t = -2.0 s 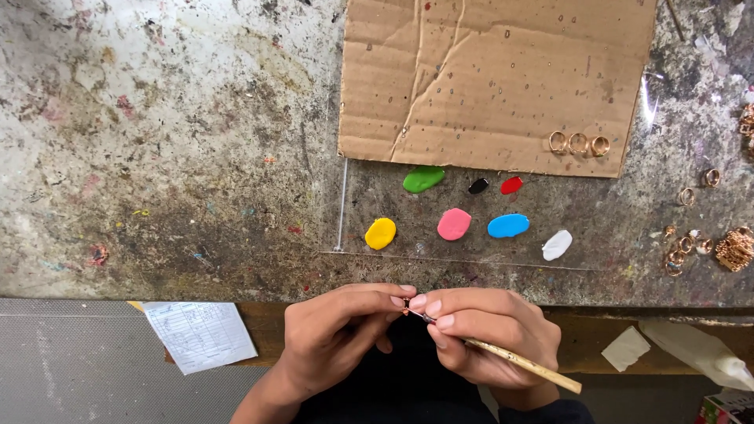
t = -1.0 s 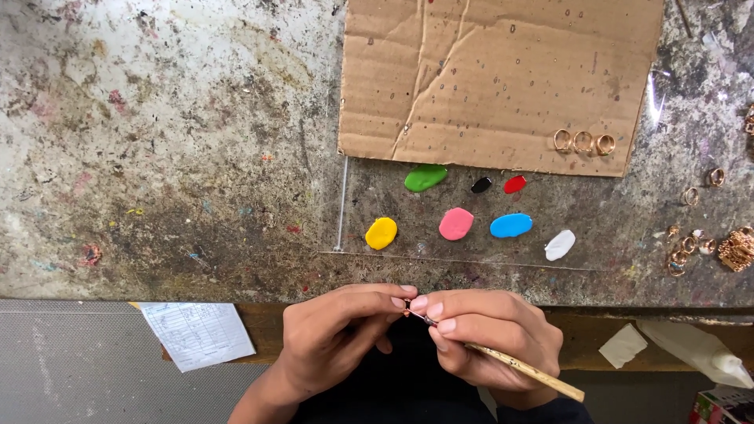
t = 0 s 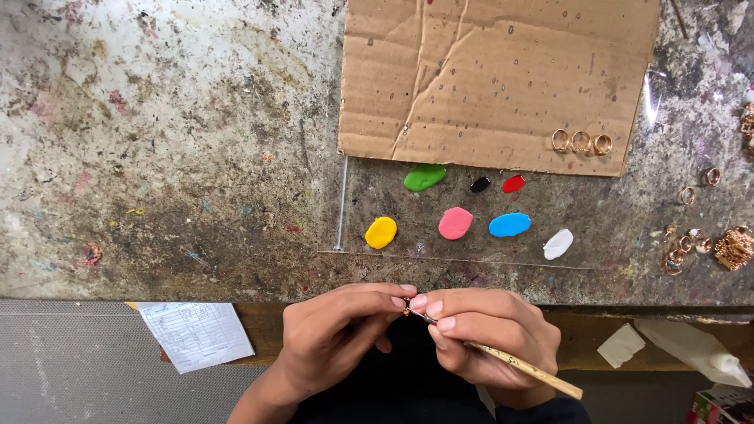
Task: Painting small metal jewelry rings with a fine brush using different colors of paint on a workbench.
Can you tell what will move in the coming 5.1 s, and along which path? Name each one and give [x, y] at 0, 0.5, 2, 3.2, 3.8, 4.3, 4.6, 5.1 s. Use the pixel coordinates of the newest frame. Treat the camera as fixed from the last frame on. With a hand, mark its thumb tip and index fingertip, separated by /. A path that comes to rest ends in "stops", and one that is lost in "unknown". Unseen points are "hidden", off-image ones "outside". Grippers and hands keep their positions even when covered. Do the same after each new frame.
small gold ring: [406, 306] [406, 307] hidden [419, 316] [420, 314] stops
fine wooden paintbrush: [496, 352] [495, 355] outside [631, 365] [652, 358] [646, 339] [584, 224] [562, 209]
right hand: [433, 324]/[445, 327] [436, 323]/[444, 330] outside [615, 331]/[624, 322] [625, 324]/[644, 327] [596, 309]/[603, 301] [535, 225]/[553, 211] [522, 206]/[529, 199]

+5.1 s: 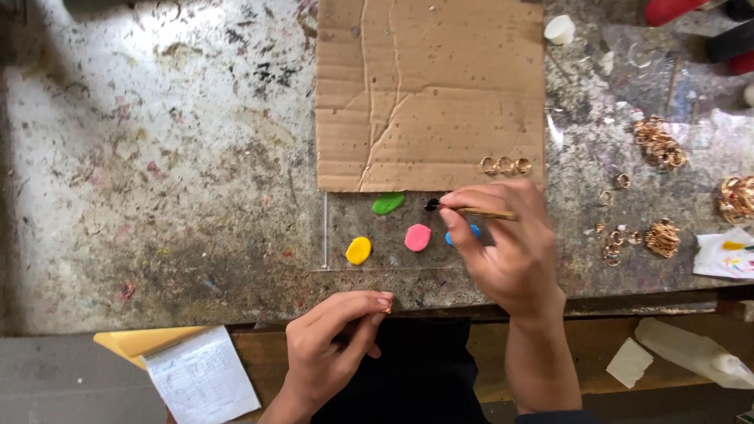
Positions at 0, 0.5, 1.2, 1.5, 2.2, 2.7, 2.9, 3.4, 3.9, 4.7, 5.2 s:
fine wooden paintbrush: [475, 211] [463, 334] [459, 328] [458, 331] stops
right hand: [447, 212]/[451, 207] [422, 326]/[426, 329] [414, 314]/[421, 314] [412, 313]/[419, 316] [411, 311]/[418, 314] stops

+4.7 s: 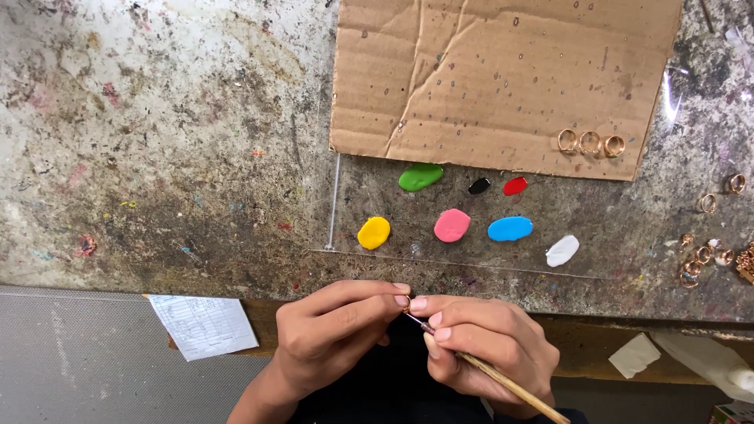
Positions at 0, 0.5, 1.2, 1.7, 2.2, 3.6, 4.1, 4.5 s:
fine wooden paintbrush: [489, 370] [488, 370] [487, 370] [490, 372] [603, 339] [545, 347] [486, 360] [482, 361]
right hand: [429, 331]/[442, 335] [428, 331]/[440, 333] [429, 332]/[441, 335] [431, 337]/[446, 338] [529, 283]/[539, 286] [484, 339]/[488, 327] [425, 321]/[434, 323] [424, 323]/[436, 323]

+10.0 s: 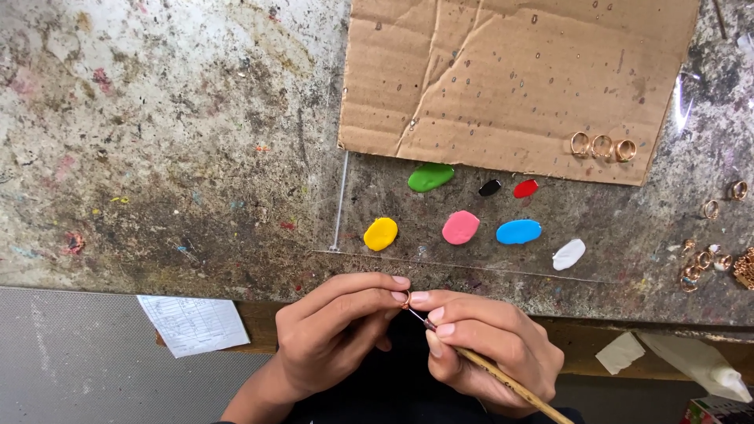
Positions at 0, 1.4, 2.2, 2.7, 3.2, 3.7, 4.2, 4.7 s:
small gold ring: [405, 299] [406, 298] [406, 299] [409, 304] [373, 293] [410, 302] [416, 309] [410, 306]
fine wooden paintbrush: [491, 369] [484, 365] [483, 366] [612, 408] outside outside [664, 326] [592, 249]
left hand: [391, 308]/[401, 298] [385, 306]/[399, 295] [386, 306]/[399, 297] [396, 313]/[403, 306] [370, 297]/[377, 306] [402, 309]/[408, 307] [403, 316]/[409, 311] [398, 312]/[404, 309]
right hand: [431, 335]/[445, 330] [429, 332]/[444, 328] [431, 337]/[445, 331] [580, 364]/[591, 370] outside outside [592, 282]/[615, 275] [538, 220]/[546, 217]

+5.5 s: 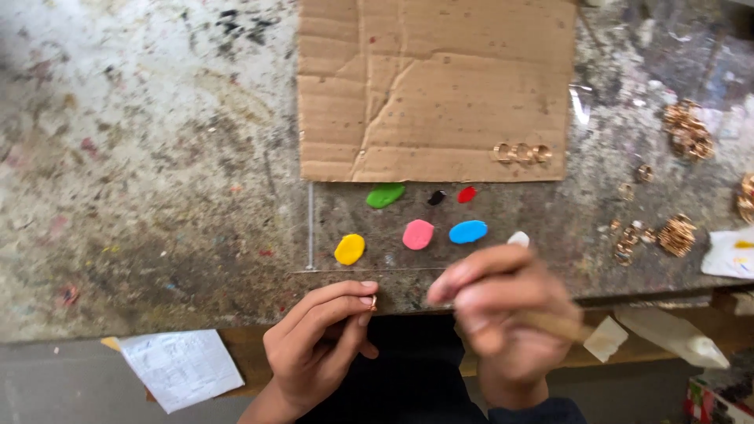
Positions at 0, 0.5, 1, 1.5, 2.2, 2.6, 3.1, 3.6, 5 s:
small gold ring: [373, 303] [372, 298] [347, 298] [362, 295] [378, 301] [377, 301] [377, 300] [376, 300] [369, 296]
fine wooden paintbrush: [518, 317] [490, 352] [732, 332] [732, 353] [524, 233] [516, 226] [511, 225] [508, 225] [449, 338]
right hand: [469, 302]/[467, 294] [452, 327]/[465, 335] [731, 299]/[731, 310] [741, 318]/[732, 324] [477, 215]/[482, 208] [472, 205]/[475, 206] [470, 205]/[474, 203] [467, 205]/[471, 203] [396, 308]/[404, 313]

